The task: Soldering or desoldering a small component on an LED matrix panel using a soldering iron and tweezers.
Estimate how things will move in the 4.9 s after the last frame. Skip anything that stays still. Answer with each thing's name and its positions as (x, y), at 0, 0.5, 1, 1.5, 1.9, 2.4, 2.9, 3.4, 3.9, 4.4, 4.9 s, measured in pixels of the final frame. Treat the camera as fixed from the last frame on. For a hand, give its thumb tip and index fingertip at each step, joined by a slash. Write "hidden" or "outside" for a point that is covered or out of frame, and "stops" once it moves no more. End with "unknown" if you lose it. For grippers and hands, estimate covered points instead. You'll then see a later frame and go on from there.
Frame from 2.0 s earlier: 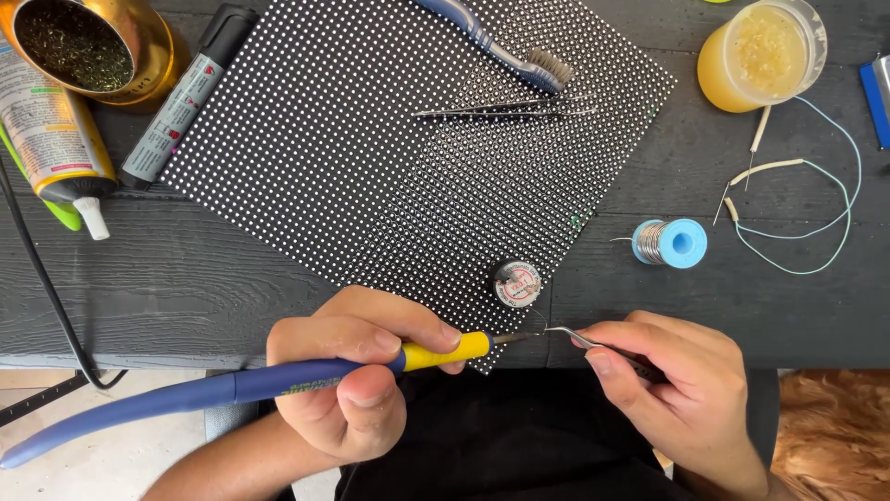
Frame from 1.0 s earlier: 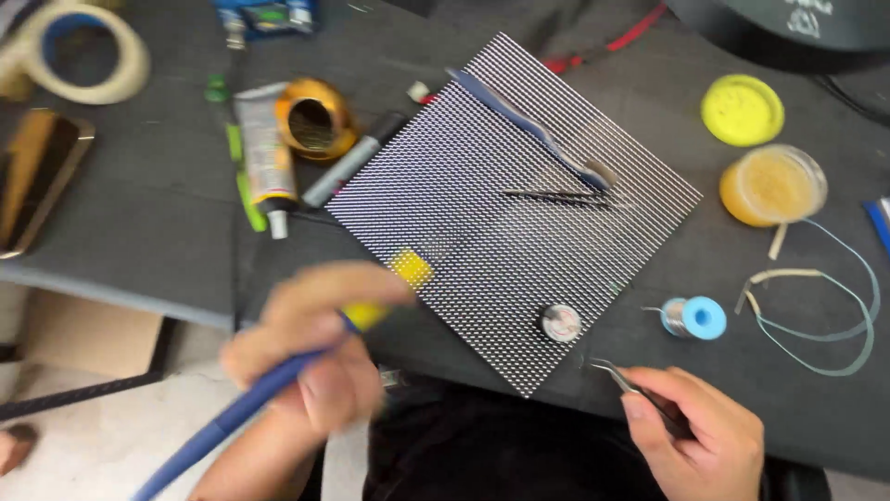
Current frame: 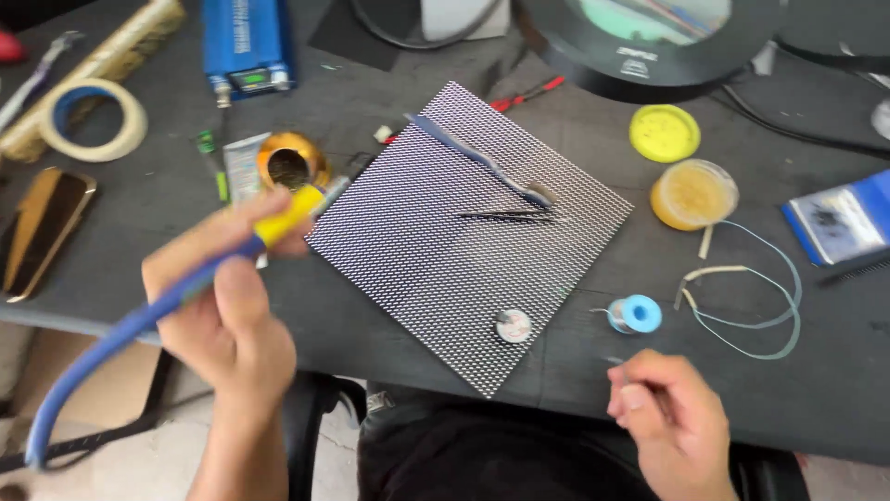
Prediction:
blue and yellow soldering iron: (250, 246) (426, 263) (428, 270) (451, 273) (486, 287) (482, 302) (474, 310) (465, 299) (468, 300) (473, 298) (462, 301)
curved silver tweezers: (645, 387) (677, 305) (573, 342) (577, 299) (598, 296) (599, 298) (615, 256) (627, 243) (620, 297) (677, 284) (706, 266)
small copper wire spool with white label: (512, 326) (512, 326) (517, 324) (546, 311) (562, 305) (567, 312) (586, 265) (588, 245) stops
light blue solder spool: (634, 315) (634, 315) (634, 315) hidden hidden hidden hidden hidden (665, 268) (709, 245) (713, 246)
left hand: (233, 256)/(242, 218) (407, 274)/(420, 257) (416, 286)/(422, 267) (475, 306)/(477, 287) (534, 312)/(519, 295) (518, 309)/(507, 309) (517, 323)/(504, 320) (504, 320)/(495, 312) (504, 324)/(499, 315) (509, 327)/(503, 318) (485, 300)/(467, 291)
right hand: (632, 386)/(622, 376) (640, 310)/(641, 289) (550, 346)/(514, 298) (539, 332)/(545, 289) (555, 326)/(574, 283) (551, 332)/(579, 296) (585, 281)/(579, 248) (607, 270)/(600, 222) (627, 303)/(589, 295) (673, 296)/(667, 277) (690, 263)/(655, 263)

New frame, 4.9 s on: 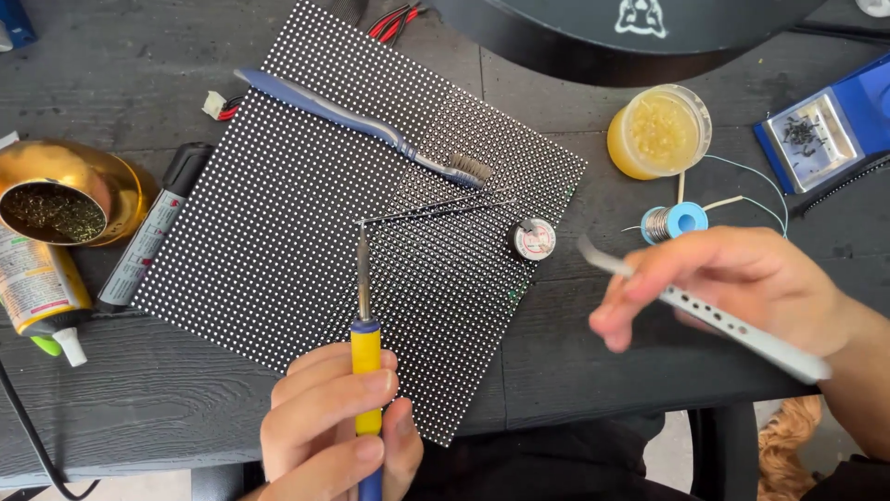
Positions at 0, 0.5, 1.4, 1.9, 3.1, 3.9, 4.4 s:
blue and yellow soldering iron: (367, 417) (375, 405) (377, 403) (377, 404) (488, 295) (482, 297) (460, 327)
curved silver tweezers: (702, 310) (651, 265) (618, 239) (617, 238) (623, 247) (625, 243) (626, 236)
left hand: (401, 399)/(370, 401) (398, 409)/(359, 438) (402, 407)/(379, 424) (403, 409)/(380, 424) (543, 297)/(518, 285) (533, 292)/(519, 289) (507, 339)/(505, 339)
right hand: (680, 303)/(629, 302) (621, 277)/(590, 266) (588, 269)/(563, 258) (586, 266)/(563, 257) (597, 267)/(585, 258) (596, 264)/(583, 254) (597, 257)/(585, 248)

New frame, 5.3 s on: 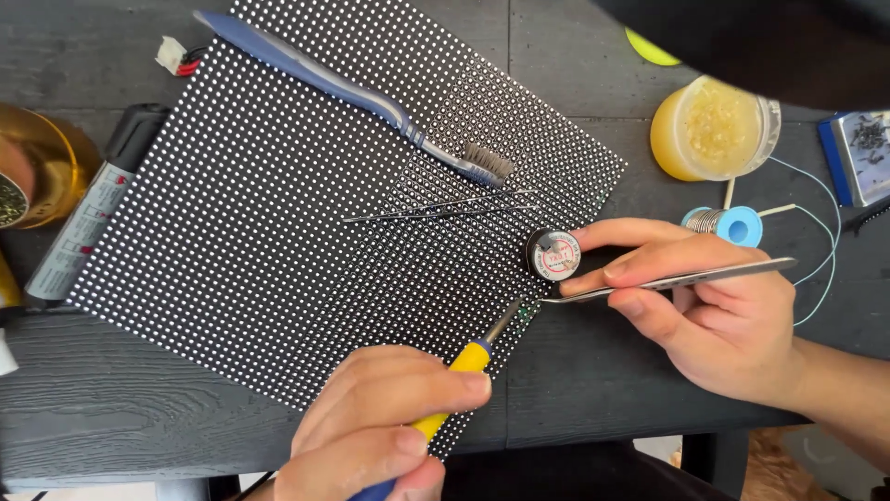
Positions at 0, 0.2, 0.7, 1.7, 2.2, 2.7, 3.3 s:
blue and yellow soldering iron: (434, 417) (428, 423) (415, 411) (418, 428) hidden hidden hidden
curved silver tweezers: (670, 281) (663, 285) (641, 284) (643, 285) (685, 306) (697, 315) (710, 322)
black magnifying lamp: (772, 39) (772, 39) (772, 39) (772, 39) (772, 39) outside hidden
left hand: (425, 469)/(400, 452) (427, 467)/(409, 449) (403, 446)/(404, 441) (402, 465)/(407, 455) unknown
right hand: (625, 295)/(611, 277) (617, 301)/(601, 283) (600, 295)/(593, 285) (601, 299)/(591, 288) (638, 321)/(627, 311) (648, 336)/(634, 324) (657, 346)/(631, 342)

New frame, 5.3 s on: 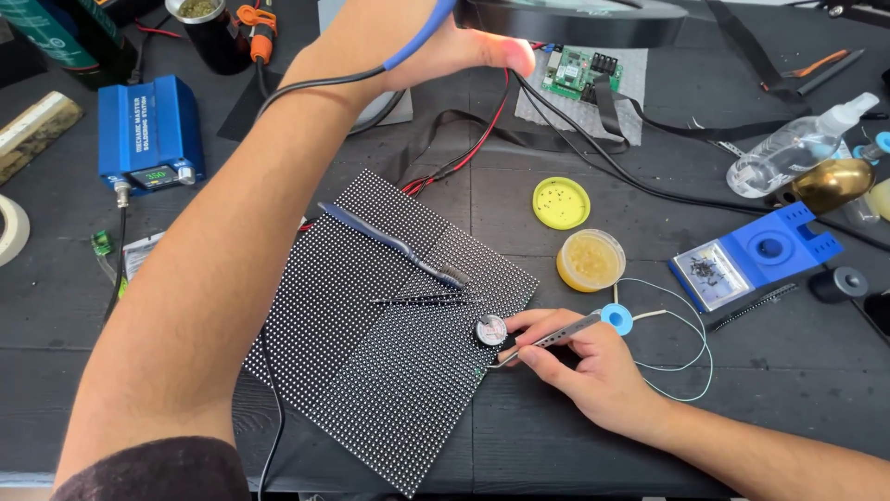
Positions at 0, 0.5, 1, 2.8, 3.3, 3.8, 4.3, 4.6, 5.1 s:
blue and yellow soldering iron: hidden hidden hidden (450, 423) (429, 388) (429, 382) (434, 388) stops
curved silver tweezers: (551, 338) (552, 340) (544, 337) (520, 328) (521, 330) (524, 330) stops
right hand: (525, 350)/(512, 352) (529, 352)/(522, 351) (522, 349)/(515, 344) (508, 339)/(501, 332) (509, 341)/(502, 332) stops

